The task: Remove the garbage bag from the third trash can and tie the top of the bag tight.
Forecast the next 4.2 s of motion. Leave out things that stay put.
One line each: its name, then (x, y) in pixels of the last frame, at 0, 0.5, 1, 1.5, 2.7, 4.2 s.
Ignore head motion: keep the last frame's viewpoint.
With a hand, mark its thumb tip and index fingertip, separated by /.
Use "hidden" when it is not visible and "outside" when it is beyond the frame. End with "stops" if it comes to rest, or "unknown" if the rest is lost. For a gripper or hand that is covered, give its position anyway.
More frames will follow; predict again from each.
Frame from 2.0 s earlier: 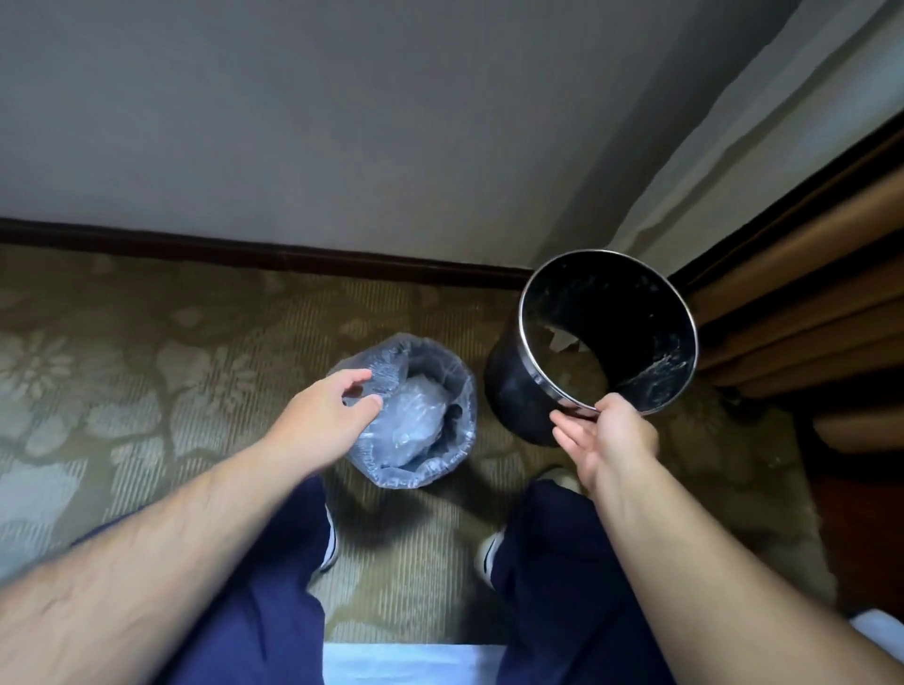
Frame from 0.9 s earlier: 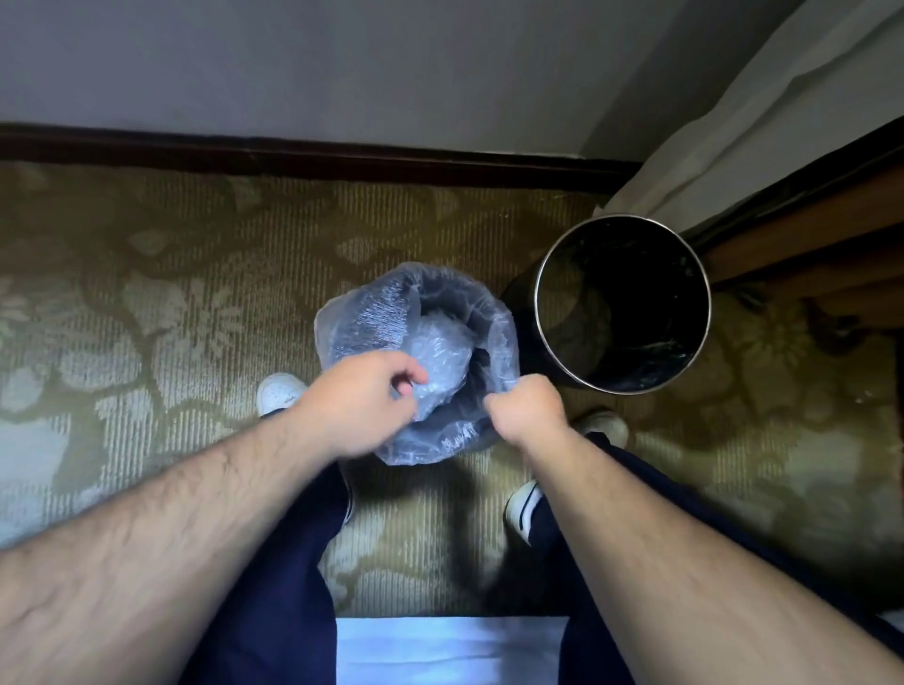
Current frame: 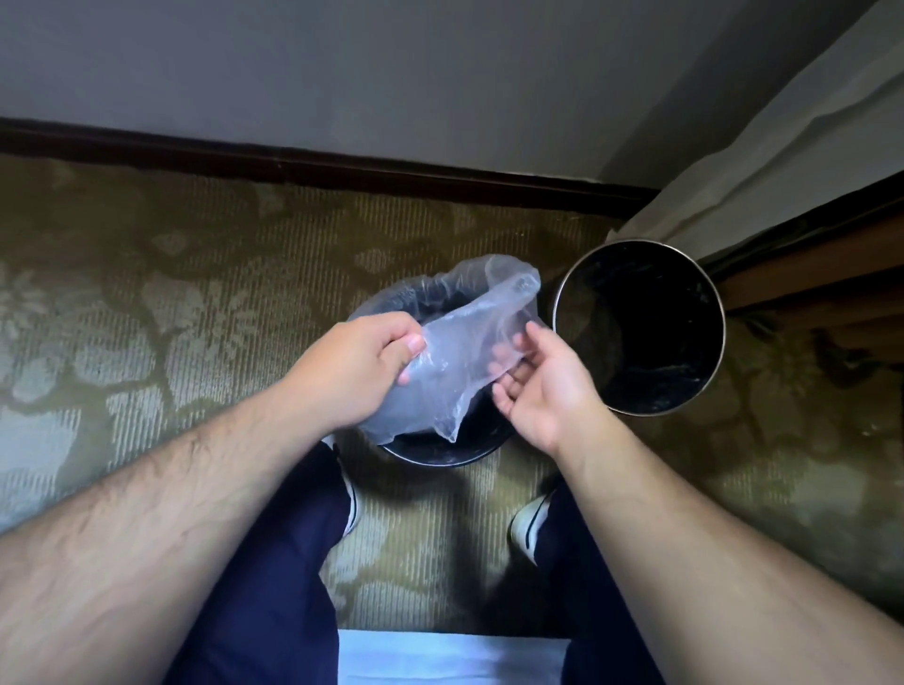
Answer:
translucent plastic garbage bag: (449, 353) (439, 333) (460, 364) (468, 374) (461, 398) (493, 356)
left hand: (416, 337)/(406, 370) (482, 424)/(478, 327) (445, 371)/(398, 414) (448, 315)/(452, 330) (475, 320)/(498, 308) (357, 293)/(394, 263)
right hand: (525, 322)/(505, 339) (562, 294)/(554, 284) (589, 313)/(572, 322) (613, 315)/(614, 361) (538, 353)/(542, 357) (627, 285)/(608, 265)

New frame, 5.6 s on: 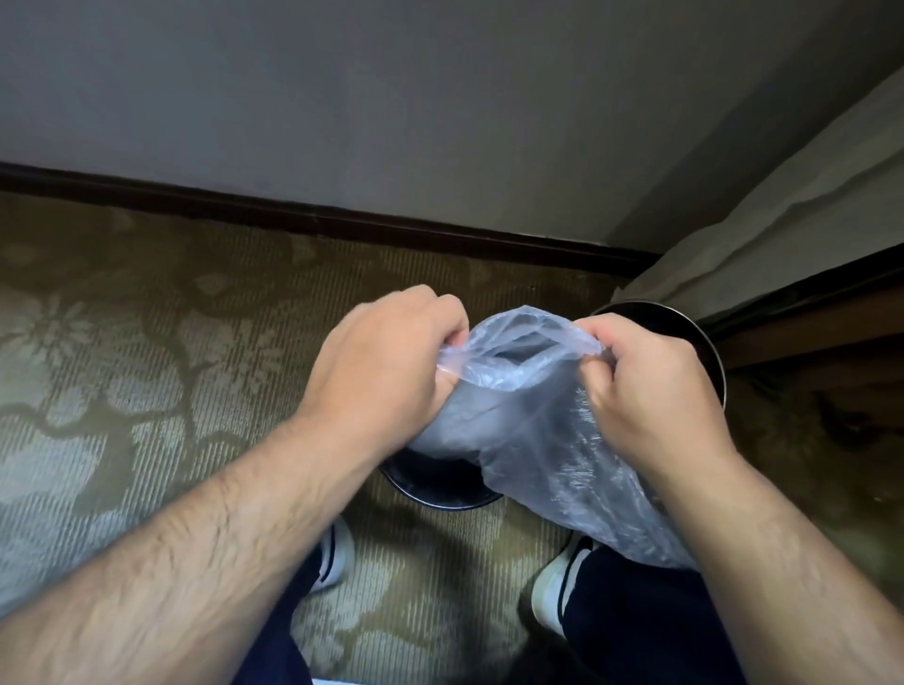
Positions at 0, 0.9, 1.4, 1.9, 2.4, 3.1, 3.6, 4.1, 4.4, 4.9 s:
translucent plastic garbage bag: (525, 424) (486, 386) (466, 374) (465, 377) (491, 560) hidden hidden hidden hidden hidden
left hand: (456, 350)/(456, 344) (390, 338)/(433, 324) (427, 363)/(447, 328) (430, 334)/(416, 335) (437, 460)/(403, 502) unknown
right hand: (596, 351)/(559, 338) (618, 365)/(574, 347) (588, 358)/(561, 341) (570, 360)/(578, 371) (631, 502)/(575, 489) unknown

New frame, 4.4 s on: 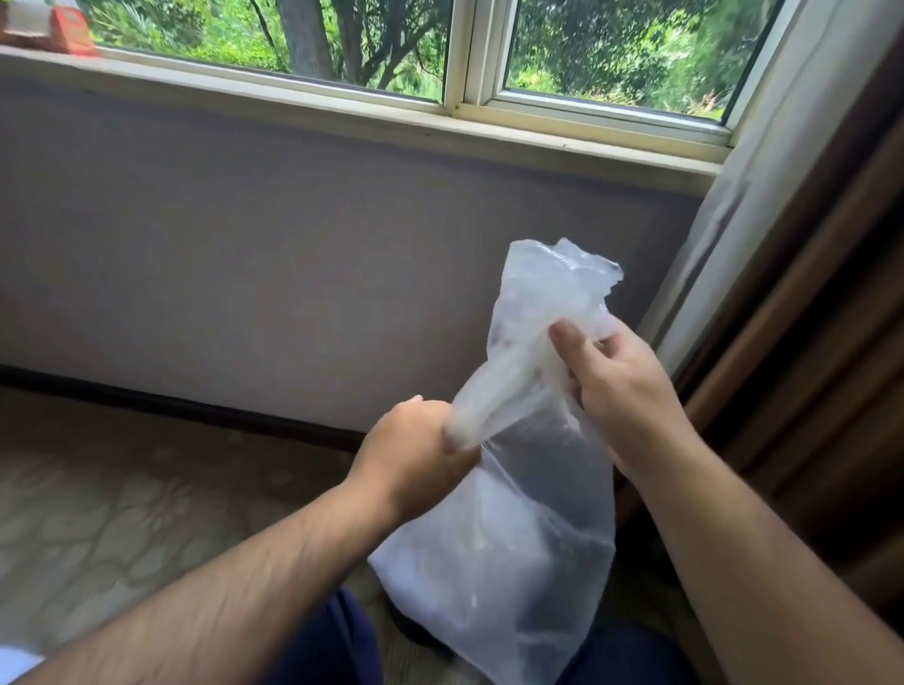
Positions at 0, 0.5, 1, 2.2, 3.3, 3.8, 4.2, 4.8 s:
translucent plastic garbage bag: (516, 480) (462, 447) (436, 491) (441, 531) (447, 520) (437, 515) (415, 498) (412, 486)
left hand: (467, 435)/(448, 453) (457, 423)/(479, 423) (458, 417)/(470, 433) (478, 479)/(474, 469) (494, 460)/(465, 484) (475, 435)/(469, 445) (444, 415)/(442, 434) (438, 416)/(441, 426)
right hand: (555, 315)/(542, 329) (510, 447)/(514, 418) (462, 461)/(475, 447) (502, 391)/(488, 382) (535, 411)/(522, 415) (537, 454)/(520, 425) (558, 461)/(531, 448) (534, 454)/(530, 489)

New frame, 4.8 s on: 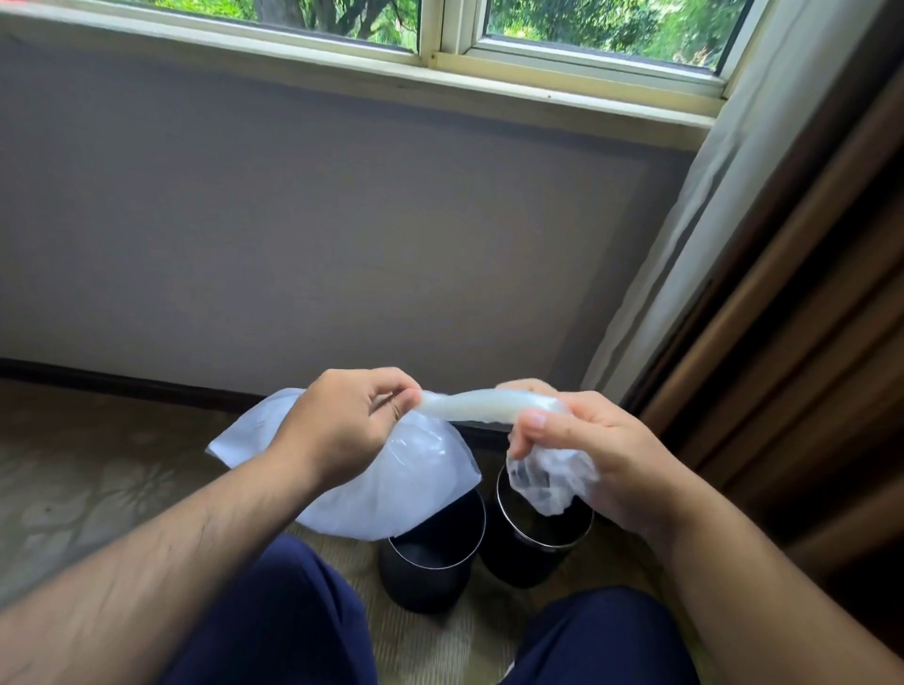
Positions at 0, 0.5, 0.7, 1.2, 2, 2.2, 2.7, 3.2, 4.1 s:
translucent plastic garbage bag: (388, 466) (453, 498) (417, 473) (400, 489) (426, 535) (445, 552) (418, 514) (413, 509) (431, 538)
left hand: (417, 390)/(421, 401) (495, 437)/(478, 444) (459, 400)/(440, 408) (435, 390)/(440, 377) (453, 445)/(457, 465) (470, 444)/(476, 466) (457, 424)/(449, 419) (436, 417)/(445, 422) (457, 454)/(461, 463)
right hand: (518, 428)/(514, 466) (554, 380)/(517, 408) (525, 450)/(536, 470) (528, 444)/(538, 464) (536, 391)/(497, 383) (545, 377)/(509, 399) (503, 474)/(536, 492) (511, 466)/(521, 498) (508, 465)/(530, 480)

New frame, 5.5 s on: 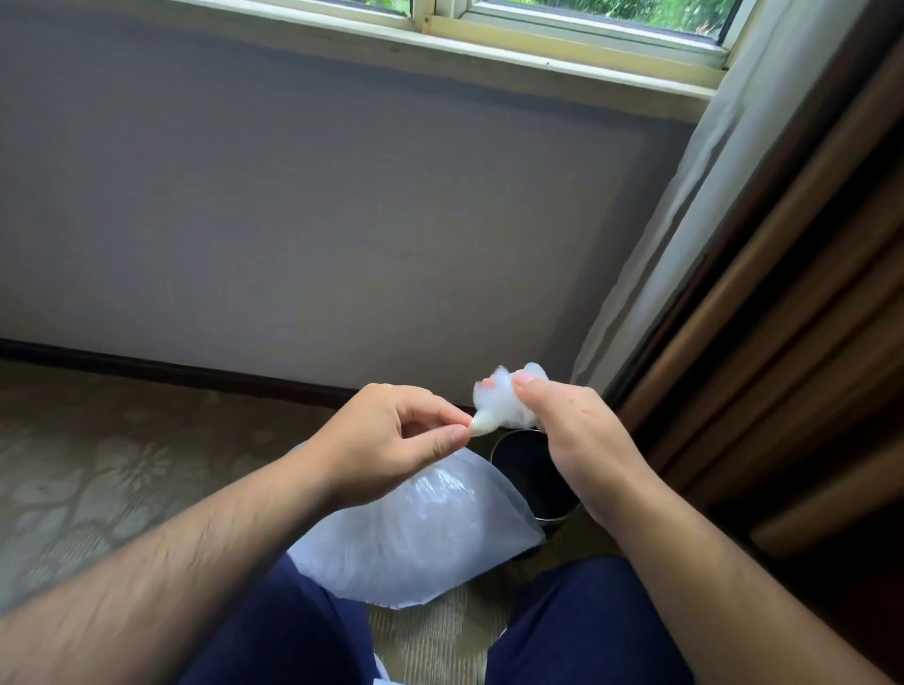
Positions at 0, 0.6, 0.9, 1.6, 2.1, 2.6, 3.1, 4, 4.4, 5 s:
translucent plastic garbage bag: (424, 520) (404, 496) (397, 486) (404, 488) (396, 493) (390, 476) (402, 473) (364, 465) (362, 473) (360, 456)
left hand: (466, 432)/(474, 429) (458, 407)/(459, 404) (447, 394)/(449, 394) (474, 417)/(473, 414) (458, 407)/(455, 409) (446, 392)/(448, 391) (480, 437)/(473, 440) (429, 389)/(435, 382) (449, 416)/(457, 416) (429, 388)/(440, 380)
right hand: (515, 375)/(475, 401) (486, 433)/(494, 443) (484, 435)/(503, 459) (518, 420)/(478, 422) (496, 431)/(504, 453) (513, 390)/(501, 442) (541, 411)/(493, 399) (506, 434)/(523, 466) (561, 359)/(508, 400) (524, 415)/(538, 445)

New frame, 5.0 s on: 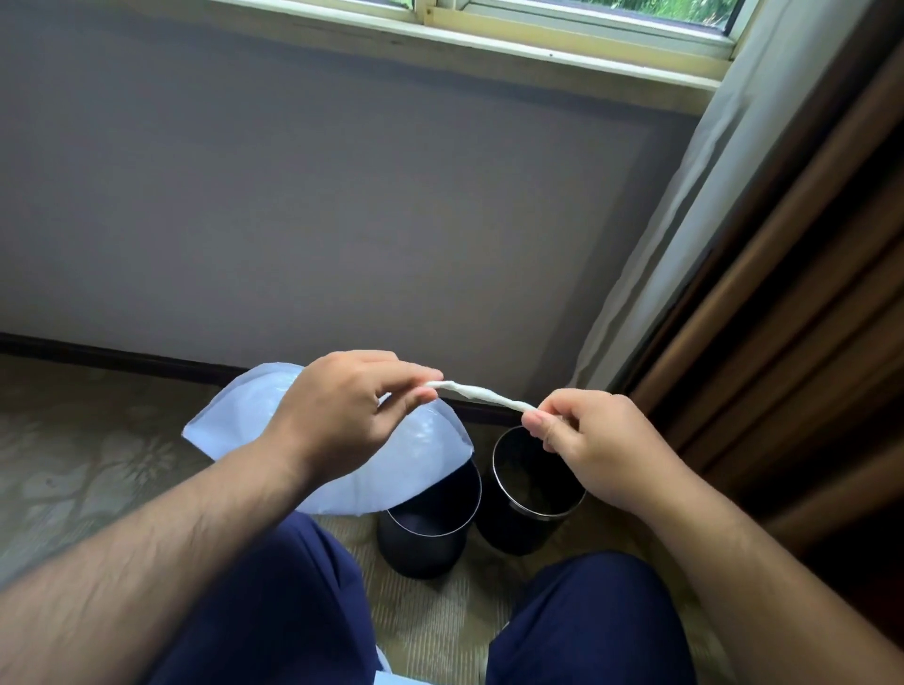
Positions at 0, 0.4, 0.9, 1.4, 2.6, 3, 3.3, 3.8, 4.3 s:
translucent plastic garbage bag: (360, 449) (363, 488) (368, 478) (407, 484) (408, 504) (394, 519) (409, 518) (430, 515) (463, 539)
left hand: (429, 382)/(441, 373) (442, 430)/(459, 424) (432, 422)/(429, 428) (419, 427)/(416, 427) (434, 380)/(431, 392) (433, 412)/(433, 420) (442, 416)/(424, 401) (432, 404)/(441, 396) (458, 427)/(457, 406)
right hand: (525, 409)/(540, 440) (539, 358)/(498, 407) (543, 409)/(527, 403) (580, 352)/(516, 381) (482, 402)/(502, 436) (484, 417)/(484, 450) (485, 416)/(465, 435) (463, 434)/(451, 418) (471, 437)/(461, 434)

